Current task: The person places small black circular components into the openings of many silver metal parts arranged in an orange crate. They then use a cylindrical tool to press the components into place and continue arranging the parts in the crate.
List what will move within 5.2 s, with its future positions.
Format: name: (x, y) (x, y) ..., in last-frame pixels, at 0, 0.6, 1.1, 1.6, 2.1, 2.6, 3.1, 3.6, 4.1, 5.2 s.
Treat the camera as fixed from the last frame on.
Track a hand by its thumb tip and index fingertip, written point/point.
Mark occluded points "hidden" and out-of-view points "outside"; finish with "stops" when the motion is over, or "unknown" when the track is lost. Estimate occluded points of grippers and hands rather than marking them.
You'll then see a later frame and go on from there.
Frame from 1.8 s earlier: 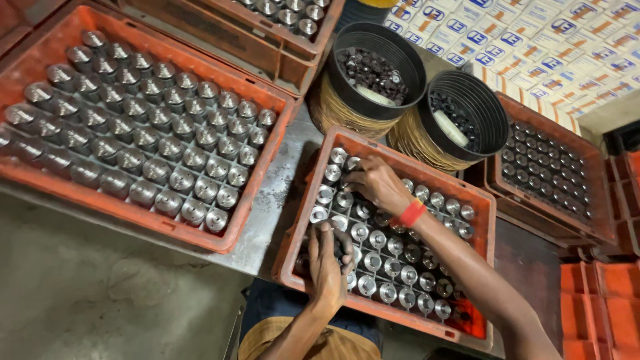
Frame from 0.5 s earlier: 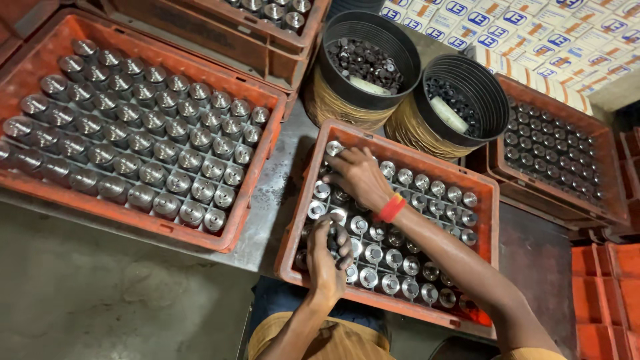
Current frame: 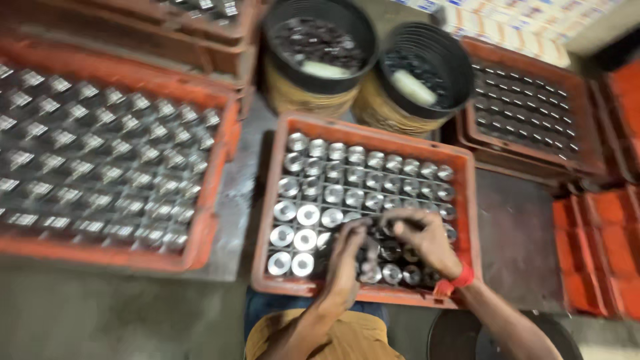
handful of small black circular components: (364, 250) (344, 249) (374, 248) (367, 251) (373, 247) (369, 247) (375, 246) (369, 248) (373, 239) (366, 238)
left hand: (360, 229)/(368, 223) (337, 228)/(345, 233) (382, 236)/(378, 230) (362, 230)/(367, 230) (382, 237)/(376, 214) (365, 227)/(372, 226) (378, 231)/(383, 222) (364, 222)/(377, 233) (385, 232)/(381, 219) (369, 227)/(375, 213)
right hand: (392, 227)/(386, 218) (441, 175)/(442, 168) (388, 253)/(382, 238) (428, 171)/(431, 163) (406, 220)/(395, 217) (416, 169)/(412, 157) (389, 239)/(382, 227) (399, 166)/(393, 155) (389, 248)/(378, 234) (380, 200)/(374, 187)

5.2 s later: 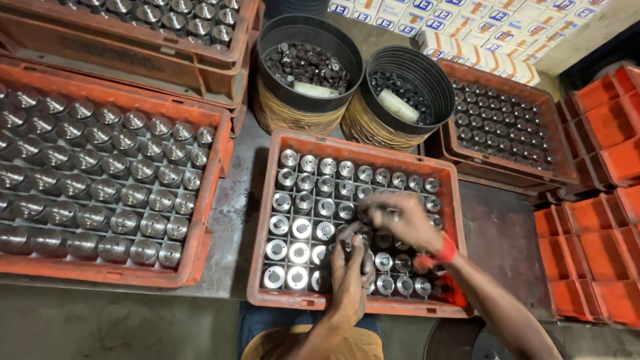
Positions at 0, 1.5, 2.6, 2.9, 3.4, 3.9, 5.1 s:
handful of small black circular components: hidden hidden hidden hidden hidden (458, 107) (319, 255)
left hand: (357, 240)/(362, 227) (306, 253)/(326, 213) (307, 250)/(330, 211) (307, 251)/(329, 212) (303, 250)/(327, 212) (305, 250)/(335, 216) (301, 234)/(318, 242)
right hand: (368, 214)/(362, 201) (355, 175)/(349, 163) (377, 115)/(376, 113) (376, 114)/(373, 112) (377, 124)/(365, 118) (478, 86)/(462, 86) (329, 172)/(326, 162)

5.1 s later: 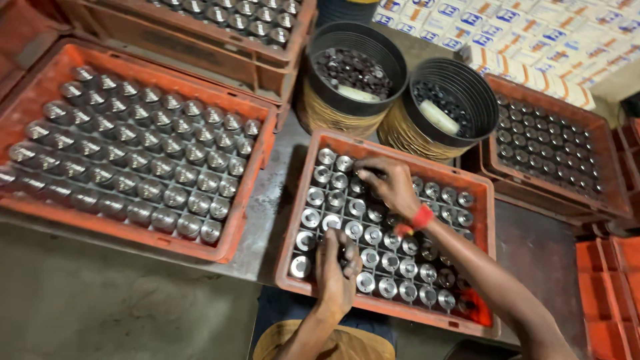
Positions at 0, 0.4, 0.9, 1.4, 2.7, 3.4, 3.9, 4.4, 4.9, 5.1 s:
off-white cylindrical pressing tool: (439, 117) (439, 117) (439, 117) (439, 117) (435, 113) (510, 206) (529, 322) (495, 325) (490, 267) (543, 251)
left hand: (329, 232)/(343, 241) (332, 230)/(345, 233) (324, 230)/(342, 229) (334, 234)/(346, 232) (338, 263)/(321, 249) (304, 257)/(296, 242) (285, 244)/(263, 234) (283, 243)/(255, 233) (291, 243)/(262, 228) (291, 246)/(264, 226)
right hand: (362, 175)/(360, 165) (351, 169)/(343, 160) (354, 208)/(347, 199) (333, 163)/(327, 153) (425, 113)/(434, 95) (551, 208)/(530, 185) (518, 329)/(566, 311) (484, 326)/(514, 310) (497, 266)/(520, 250) (516, 245)/(548, 227)

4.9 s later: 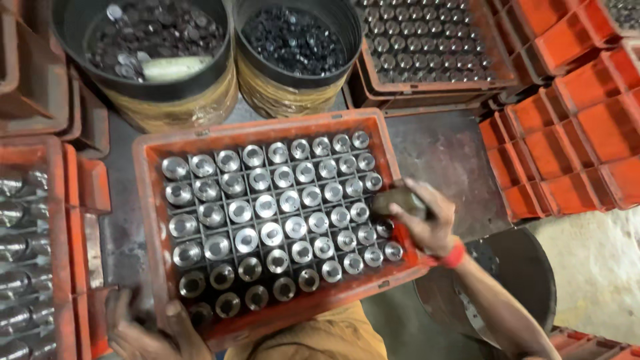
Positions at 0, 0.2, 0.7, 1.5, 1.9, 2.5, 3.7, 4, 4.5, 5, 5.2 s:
off-white cylindrical pressing tool: (400, 204) (439, 172) (405, 126) (328, 131) (391, 131) (398, 161) (420, 235) (436, 257) (411, 256) (344, 247) (358, 249)
left hand: (170, 295)/(128, 293) (175, 295)/(130, 288) (180, 297)/(126, 289) (183, 295)/(135, 284) (183, 295)/(133, 284) (181, 298)/(130, 286) (173, 303)/(127, 292) (178, 300)/(136, 290) stops
right hand: (405, 201)/(420, 176) (414, 176)/(437, 144) (396, 124)/(421, 88) (329, 130)/(335, 98) (375, 141)/(398, 108) (381, 173)/(407, 142) (399, 238)/(423, 209) (394, 255)/(411, 226) (404, 264)/(423, 235) (352, 262)/(359, 232) (339, 265)/(353, 233)

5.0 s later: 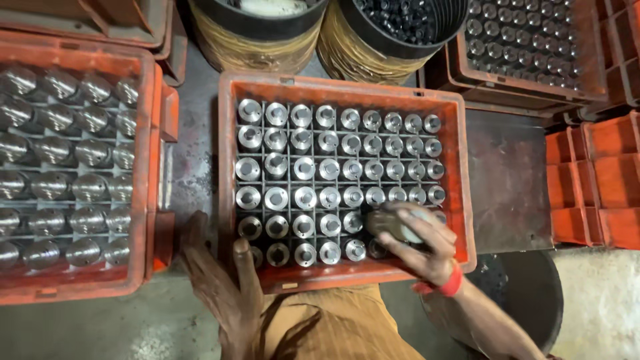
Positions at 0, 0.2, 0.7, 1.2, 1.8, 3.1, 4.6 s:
off-white cylindrical pressing tool: (398, 225) (423, 228) (408, 233) (402, 190) (404, 155) (402, 86) (352, 149)
left hand: (242, 237)/(202, 218) (240, 236)/(201, 217) (243, 235)/(205, 217) (243, 236)/(207, 221) (246, 234)/(211, 217) (247, 231)/(213, 211) (252, 228)/(219, 208)
right hand: (400, 240)/(420, 213) (397, 240)/(425, 211) (365, 246)/(379, 218) (395, 197)/(417, 164) (401, 157)/(423, 121) (389, 95)/(419, 53) (348, 159)/(360, 121)

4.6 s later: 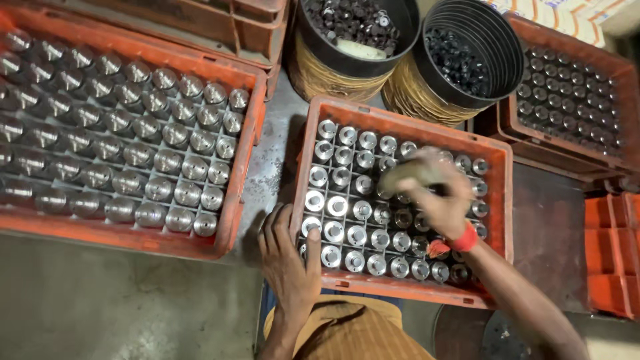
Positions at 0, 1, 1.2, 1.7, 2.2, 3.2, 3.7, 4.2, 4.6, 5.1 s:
off-white cylindrical pressing tool: (412, 176) (406, 238) (403, 244) (416, 280) (402, 234) (335, 224) (366, 199) (408, 160) (337, 175) (363, 119)
left hand: (316, 229)/(290, 207) (314, 231)/(289, 209) (313, 231)/(291, 208) (313, 230)/(292, 209) (305, 234)/(292, 213) (287, 240)/(292, 222) stops
right hand: (406, 184)/(424, 152) (394, 256)/(410, 224) (400, 259)/(412, 227) (394, 293)/(402, 263) (383, 249)/(411, 221) (332, 238)/(342, 206) (362, 208)/(383, 173) (387, 167)/(401, 147) (337, 176)/(347, 144) (343, 130)/(355, 96)

